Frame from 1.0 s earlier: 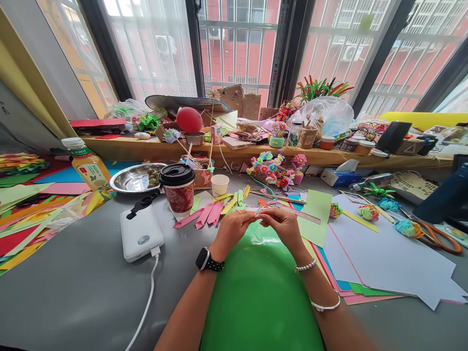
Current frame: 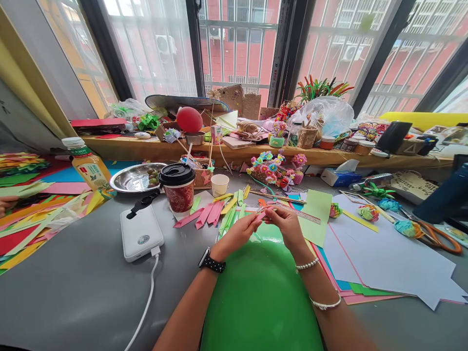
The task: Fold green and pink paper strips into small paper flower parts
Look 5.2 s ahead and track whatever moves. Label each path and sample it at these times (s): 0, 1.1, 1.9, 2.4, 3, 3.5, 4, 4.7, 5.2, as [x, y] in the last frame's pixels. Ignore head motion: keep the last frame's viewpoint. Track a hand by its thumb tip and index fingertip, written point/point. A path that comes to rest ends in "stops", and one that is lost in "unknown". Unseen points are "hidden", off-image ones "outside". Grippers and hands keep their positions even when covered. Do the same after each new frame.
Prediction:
folded pink paper strips: [261, 215] [261, 219] [262, 221] [260, 229] [259, 229] [262, 220] [260, 219] [259, 216] [220, 208]
single folded green paper strip: hidden [256, 227] [265, 216] [261, 221] [257, 221] [264, 213] [261, 214] [262, 211] [257, 212]
left hand: [263, 220]/[264, 227] [262, 218]/[266, 232] [264, 221]/[267, 233] [265, 229]/[268, 235] [264, 229]/[263, 239] [264, 226]/[263, 239] [267, 226]/[268, 230] [261, 222]/[265, 227] [221, 214]/[220, 216]
right hand: [266, 211]/[263, 211] [265, 215]/[266, 217] [264, 216]/[264, 218] [261, 217]/[264, 223] [260, 219]/[261, 223] [262, 214]/[264, 221] [260, 217]/[264, 225] [258, 215]/[259, 220] [260, 213]/[259, 215]

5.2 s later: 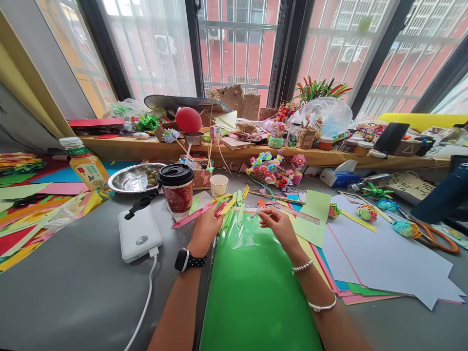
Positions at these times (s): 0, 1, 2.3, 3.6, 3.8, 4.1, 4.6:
folded pink paper strips: [219, 209] [231, 205] [246, 209] stops
bunch of folded green paper strips: [232, 218] [232, 218] [256, 207] [253, 218] [253, 217] [254, 216] [256, 214]
left hand: [220, 215]/[219, 217] [236, 213]/[235, 217] [250, 213]/[250, 215] [248, 220]/[244, 224] [251, 217]/[247, 221] [253, 216]/[249, 221] [255, 216]/[252, 218]

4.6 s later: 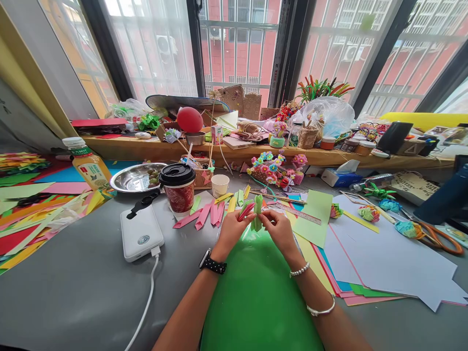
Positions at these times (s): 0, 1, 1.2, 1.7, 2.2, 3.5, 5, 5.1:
folded pink paper strips: [246, 212] [243, 209] [243, 209] [251, 215] [252, 215] [249, 213] [241, 190] [241, 190]
bunch of folded green paper strips: [257, 214] [256, 218] [255, 217] [258, 220] [258, 220] [257, 221] [267, 209] [267, 209]
right hand: [260, 215]/[258, 218] [259, 215]/[256, 218] [259, 215]/[256, 216] [262, 213]/[258, 213] [261, 214]/[259, 216] [261, 214]/[259, 218] [271, 207]/[268, 207] [271, 206]/[268, 207]

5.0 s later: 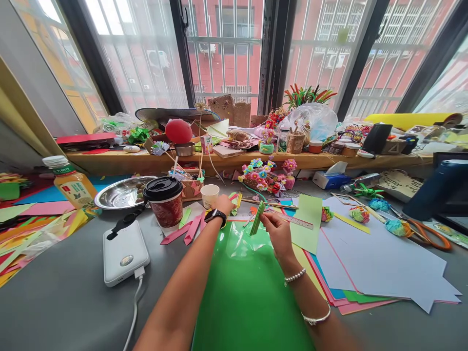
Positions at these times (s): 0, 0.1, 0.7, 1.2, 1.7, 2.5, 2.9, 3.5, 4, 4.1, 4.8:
folded pink paper strips: [233, 199] [233, 199] [239, 213] [234, 219] [236, 221] [239, 222] [240, 223] [240, 224] [242, 225] [242, 225] [237, 221]
bunch of folded green paper strips: [257, 218] [258, 218] [253, 218] [250, 225] [249, 226] [250, 225] [252, 227] [252, 227] [253, 224] stops
left hand: [236, 208]/[230, 204] [236, 207]/[231, 205] [250, 218]/[248, 222] [247, 221]/[246, 222] [245, 223]/[246, 224] [247, 225]/[246, 226] [247, 227]/[247, 232] [248, 227]/[247, 230] [252, 230]/[249, 236] [251, 230]/[249, 236] [250, 225]/[250, 228]
right hand: [261, 215]/[259, 216] [261, 215]/[259, 216] [257, 218]/[256, 216] [252, 223]/[249, 222] [252, 223]/[250, 223] [253, 223]/[251, 220] [254, 223]/[251, 218] [253, 223]/[253, 223] [256, 220]/[256, 220] stops

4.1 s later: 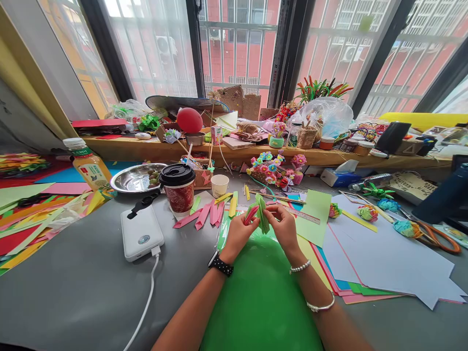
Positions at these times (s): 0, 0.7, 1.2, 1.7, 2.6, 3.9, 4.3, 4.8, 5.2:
folded pink paper strips: [251, 214] [246, 210] [250, 213] [252, 216] [239, 209] [240, 209] [244, 210] [245, 211] [254, 225]
left hand: [260, 219]/[257, 225] [260, 214]/[259, 218] [260, 215]/[256, 225] [261, 218]/[253, 228] [251, 208]/[248, 216] [254, 210]/[242, 222] [259, 212]/[255, 219] [255, 213]/[254, 220] [249, 216]/[251, 214]
right hand: [265, 211]/[265, 210] [266, 210]/[265, 210] [265, 210]/[264, 211] [265, 211]/[264, 211] [258, 220]/[258, 221] [258, 217]/[259, 218] [264, 212]/[264, 213] stops

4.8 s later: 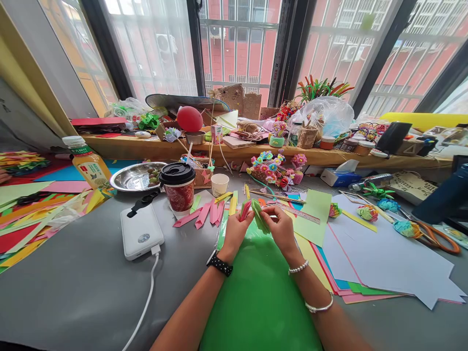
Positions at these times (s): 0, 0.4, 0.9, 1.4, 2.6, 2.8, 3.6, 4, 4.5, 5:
folded pink paper strips: [245, 211] [254, 225] [257, 229] [249, 214] [247, 213] [248, 214] [244, 210] [234, 205] [237, 207] [233, 209]
bunch of folded green paper strips: [260, 216] [261, 214] [262, 215] [263, 215] [260, 217] [261, 218] [257, 215] [250, 205] [251, 207] [250, 228]
left hand: [255, 212]/[255, 220] [249, 215]/[252, 213] [252, 220]/[255, 220] [254, 214]/[254, 218] [256, 214]/[253, 223] [260, 215]/[254, 225] [255, 213]/[255, 215] [247, 204]/[245, 214] [250, 207]/[249, 213] [241, 217]/[238, 213]
right hand: [263, 212]/[262, 213] [263, 211]/[264, 213] [264, 211]/[264, 212] [265, 210]/[265, 212] [262, 212]/[262, 213] [262, 211]/[262, 213] [260, 212]/[262, 208] [254, 218]/[252, 216] [259, 216]/[254, 213] [261, 229]/[256, 232]

